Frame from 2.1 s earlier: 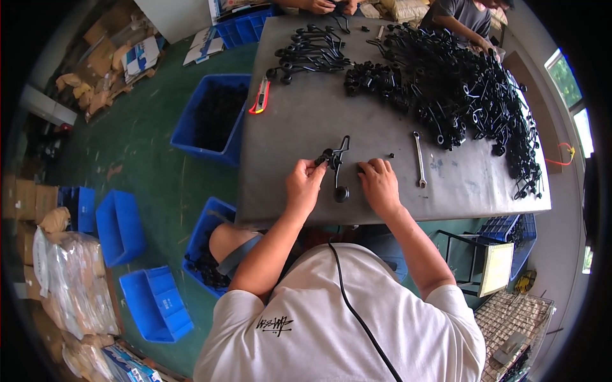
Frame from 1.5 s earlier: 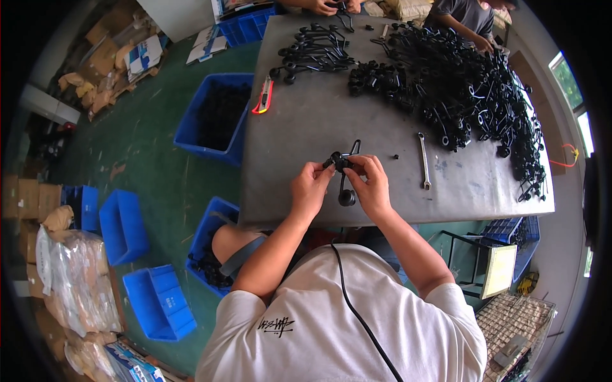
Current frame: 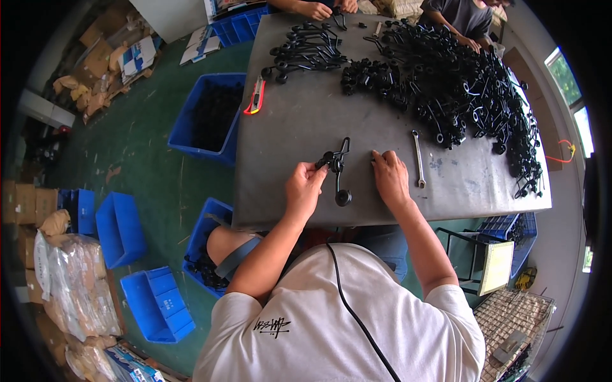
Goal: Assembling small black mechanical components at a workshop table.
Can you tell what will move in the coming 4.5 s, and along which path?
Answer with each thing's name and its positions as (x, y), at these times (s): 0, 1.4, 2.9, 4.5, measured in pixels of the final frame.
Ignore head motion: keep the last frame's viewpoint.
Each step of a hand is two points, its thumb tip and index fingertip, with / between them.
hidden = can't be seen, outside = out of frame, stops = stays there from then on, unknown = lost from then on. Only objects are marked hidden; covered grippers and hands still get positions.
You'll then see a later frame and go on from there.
silver wrench: (419, 159) (419, 159) (419, 159) (362, 198)
small black nut: (387, 154) (348, 171) stops
left hand: (326, 166)/(320, 168) (329, 169)/(323, 172) (329, 175)/(319, 168) (330, 178)/(319, 163)
right hand: (376, 163)/(375, 154) (350, 176)/(350, 168) (350, 167)/(351, 185) (359, 195)/(361, 190)

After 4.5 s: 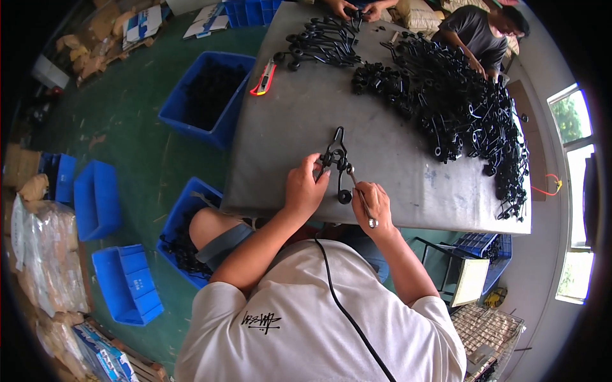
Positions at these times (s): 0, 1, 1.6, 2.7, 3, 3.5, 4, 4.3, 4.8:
black wire spring frame with clamp: (335, 164) (184, 199) hidden hidden hidden hidden hidden hidden hidden
silver wrench: (361, 196) (405, 174) (392, 172) stops
black V-shaped wire spring frame: hidden hidden hidden (336, 151) (312, 153) (305, 125) (316, 129) stops
bunch of black clamps: hidden hidden hidden hidden hidden (492, 167) (492, 167) (489, 168) (476, 175)
left hand: (327, 172)/(319, 156) (180, 205)/(167, 200) (185, 221)/(183, 217) (341, 154)/(339, 151) (303, 162)/(297, 139) (299, 132)/(298, 108) (404, 214)/(416, 195) (404, 217)/(416, 197) (405, 211)/(418, 193)
right hand: (355, 193)/(359, 188) (407, 167)/(413, 167) (413, 137)/(417, 128) (341, 156)/(353, 150) (406, 166)/(407, 159) (443, 155)/(437, 151) (492, 154)/(496, 152) (493, 146)/(494, 141) (478, 148)/(478, 143)

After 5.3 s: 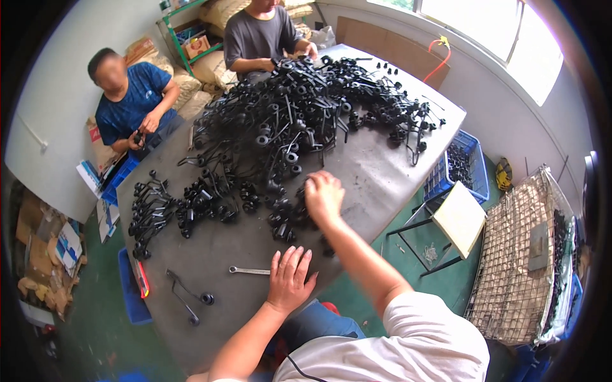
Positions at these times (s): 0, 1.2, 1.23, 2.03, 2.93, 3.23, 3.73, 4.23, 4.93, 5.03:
black V-shaped wire spring frame: (186, 295) (186, 295) (186, 295) (186, 295) (196, 282) (191, 298) (186, 307) stops
black clamp with bolt: hidden hidden hidden hidden (228, 230) (220, 279) (229, 287) (239, 294) stops
bunch of black clamps: (306, 208) (270, 230) stops
handful of black clamps: hidden (370, 120) (370, 121) (299, 201) (279, 207) stops
left hand: (313, 274)/(309, 252) (317, 270)/(320, 249) (317, 269)/(321, 248) (301, 246)/(293, 227) (207, 293)/(187, 280) (198, 313)/(182, 297) (238, 287)/(225, 285) (240, 299)/(229, 288) stops
right hand: (308, 183)/(310, 176) (355, 107)/(370, 108) (354, 111)/(369, 110) (306, 194)/(309, 183) (230, 239)/(228, 223) (217, 286)/(215, 267) (237, 266)/(232, 260) (249, 294)/(248, 290) (246, 292)/(244, 285) (249, 287)/(248, 280)

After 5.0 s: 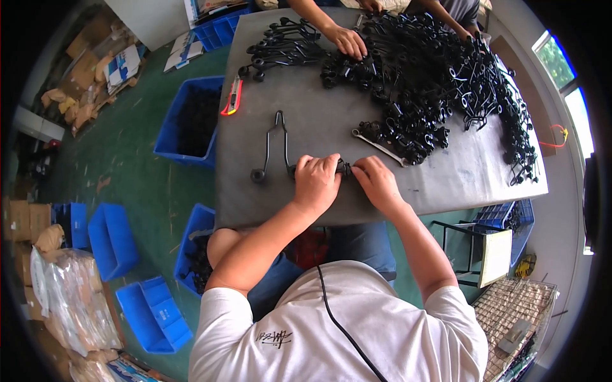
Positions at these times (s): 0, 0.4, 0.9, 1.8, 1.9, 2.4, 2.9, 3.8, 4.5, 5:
black V-shaped wire spring frame: (277, 149) (277, 149) (277, 149) (297, 162) (303, 165) stops
black clamp with bolt: (341, 168) (343, 168) (344, 169) (336, 160) (333, 156) (304, 156) (301, 158) (302, 161) stops
small black nut: (352, 169) (353, 170) hidden hidden hidden hidden (374, 177) stops
black clamp washer: hidden hidden (354, 170) hidden hidden hidden (363, 166) (363, 166) (363, 166) (368, 167)
left hand: (336, 173)/(337, 157) (337, 173)/(338, 156) (335, 175)/(339, 156) (297, 182)/(285, 153) (305, 187)/(293, 154) (299, 172)/(296, 152) (296, 171)/(290, 154) (299, 173)/(290, 160) (301, 175)/(297, 152) (302, 176)/(298, 154)
right hand: (358, 171)/(360, 164) (354, 174)/(357, 163) (357, 177)/(357, 160) (348, 166)/(344, 149) (346, 162)/(341, 146) (320, 158)/(314, 142) (316, 161)/(304, 144) (314, 164)/(306, 146) (352, 163)/(354, 145) (369, 173)/(375, 160)

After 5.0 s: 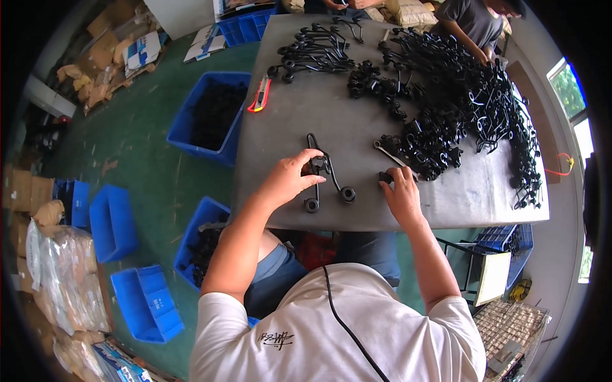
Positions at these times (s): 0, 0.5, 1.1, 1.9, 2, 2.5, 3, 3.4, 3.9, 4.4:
small black nut: (392, 187) (392, 187) (392, 187) (392, 187) (392, 187) (392, 187) (392, 187) (392, 187) (392, 187) (360, 177)
black clamp washer: (384, 178) (333, 165) (323, 162) (320, 164) (320, 164) (324, 168) (320, 166) (325, 166) (327, 166) (332, 171)
black clamp washer: (391, 177) (391, 177) (391, 177) (384, 174) (382, 174) (354, 176) (351, 173) (331, 166) (332, 166) (337, 172)
left hand: (321, 180)/(319, 157) (319, 179)/(317, 155) (322, 178)/(317, 153) (311, 168)/(297, 163) (310, 167)/(297, 162) (315, 172)/(301, 164) (313, 170)/(301, 165) (317, 170)/(312, 171) (317, 171)/(313, 171) (323, 175)/(316, 173)
right hand: (384, 183)/(391, 171) (340, 160)/(339, 156) (321, 163)/(328, 158) (384, 176)/(386, 168) (380, 175)/(381, 170) (353, 182)/(354, 171) (352, 181)/(353, 167) (337, 174)/(337, 160) (391, 185)/(398, 175) (362, 182)/(364, 175)

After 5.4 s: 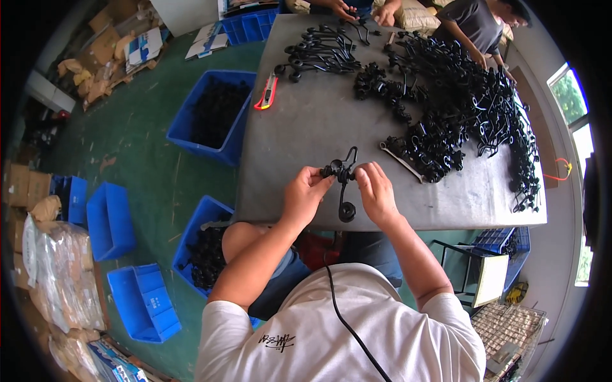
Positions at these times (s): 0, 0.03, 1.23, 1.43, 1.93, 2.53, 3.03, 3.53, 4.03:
silver wrench: (402, 162) (402, 162) (402, 162) (402, 162) (395, 161) (392, 154) (364, 193) (365, 145) (363, 188)
black V-shaped wire spring frame: (342, 180) (341, 180) (339, 179) (336, 174) (327, 167) (329, 167) (331, 169) stops
black clamp with bolt: (338, 169) (336, 169) (334, 169) (334, 170) (326, 161) (329, 161) stops
small black nut: (354, 176) (352, 176) (349, 175) (348, 175) (342, 168) (344, 168) stops
black clamp washer: (347, 175) (346, 174) (342, 175) (344, 175) (335, 167) (338, 166) stops
left hand: (332, 177)/(325, 176) (331, 176)/(325, 175) (329, 177)/(322, 175) (330, 179)/(320, 169) (323, 169)/(309, 161) (324, 172)/(308, 159) (323, 176)/(311, 162) stops
right hand: (357, 171)/(357, 177) (360, 169)/(359, 176) (344, 177)/(353, 178) (349, 170)/(351, 184) (402, 170)/(404, 164) (382, 167)/(384, 160) (358, 184)/(362, 180) (364, 136)/(363, 143) (355, 180)/(359, 174)

